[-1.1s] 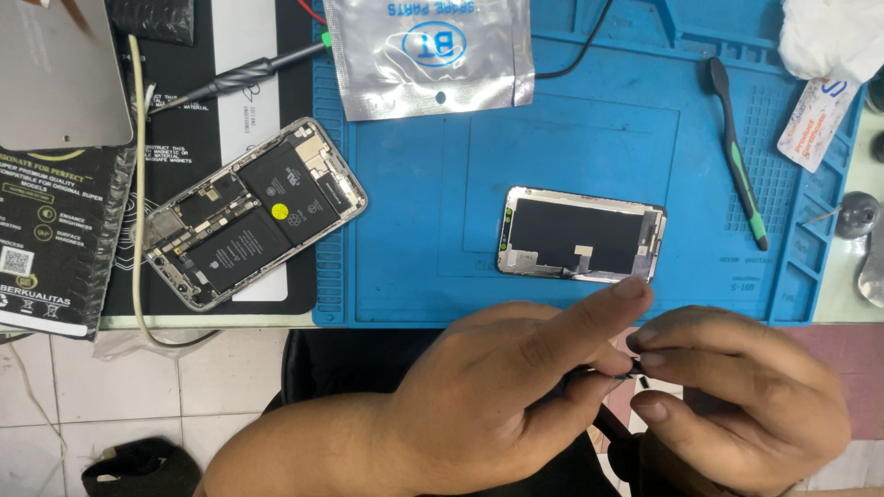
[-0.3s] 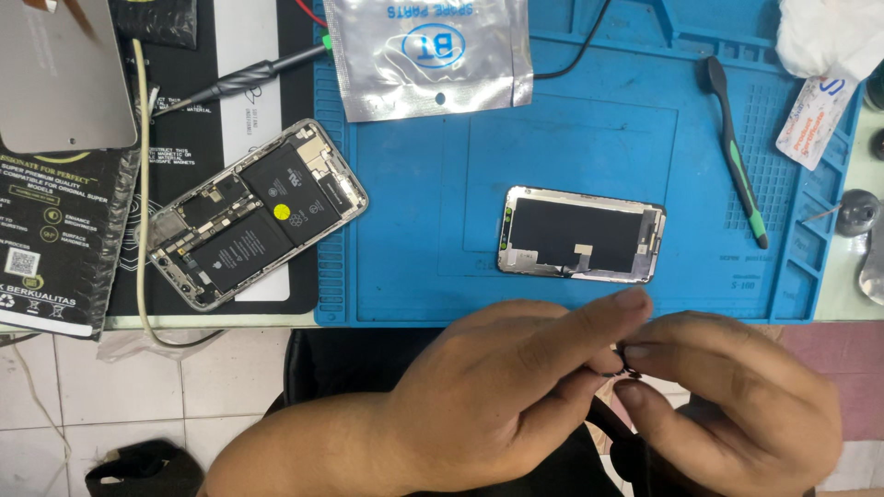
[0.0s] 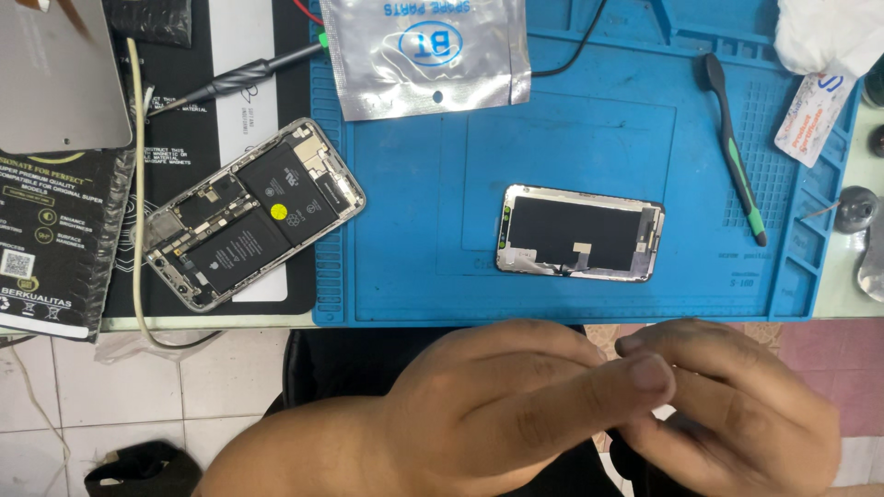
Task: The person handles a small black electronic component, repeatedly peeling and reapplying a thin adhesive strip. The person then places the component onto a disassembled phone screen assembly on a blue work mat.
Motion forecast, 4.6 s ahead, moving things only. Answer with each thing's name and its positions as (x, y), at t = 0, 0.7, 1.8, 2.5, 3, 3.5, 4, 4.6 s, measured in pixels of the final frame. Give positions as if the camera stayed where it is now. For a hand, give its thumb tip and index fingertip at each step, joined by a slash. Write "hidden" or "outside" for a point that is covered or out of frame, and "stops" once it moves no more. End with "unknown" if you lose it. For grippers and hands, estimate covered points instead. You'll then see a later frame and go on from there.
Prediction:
small black electronic component: (618, 361) (602, 367) (585, 336) (572, 317) (565, 314) (562, 303) stops
left hand: (605, 405)/(646, 368) (579, 410)/(617, 317) (573, 365)/(549, 236) (556, 347)/(535, 240) (548, 337)/(529, 241) (544, 328)/(525, 250) (549, 331)/(525, 267) (547, 333)/(525, 270)
right hand: (608, 396)/(653, 360) (609, 371)/(597, 346) (597, 344)/(588, 309) (600, 342)/(620, 296) (580, 335)/(596, 314) (580, 334)/(581, 331) (578, 334)/(579, 325) (578, 327)/(626, 304)

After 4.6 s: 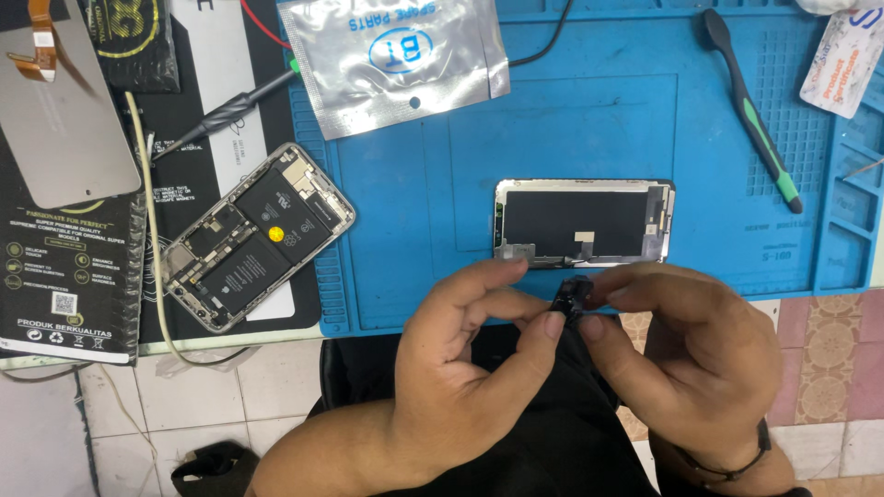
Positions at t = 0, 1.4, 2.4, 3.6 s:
left hand: (551, 329)/(520, 267) (543, 324)/(508, 266) (554, 322)/(528, 283) (560, 322)/(536, 296)
right hand: (587, 319)/(634, 292) (585, 319)/(637, 255) (598, 316)/(628, 251) (586, 330)/(648, 254)

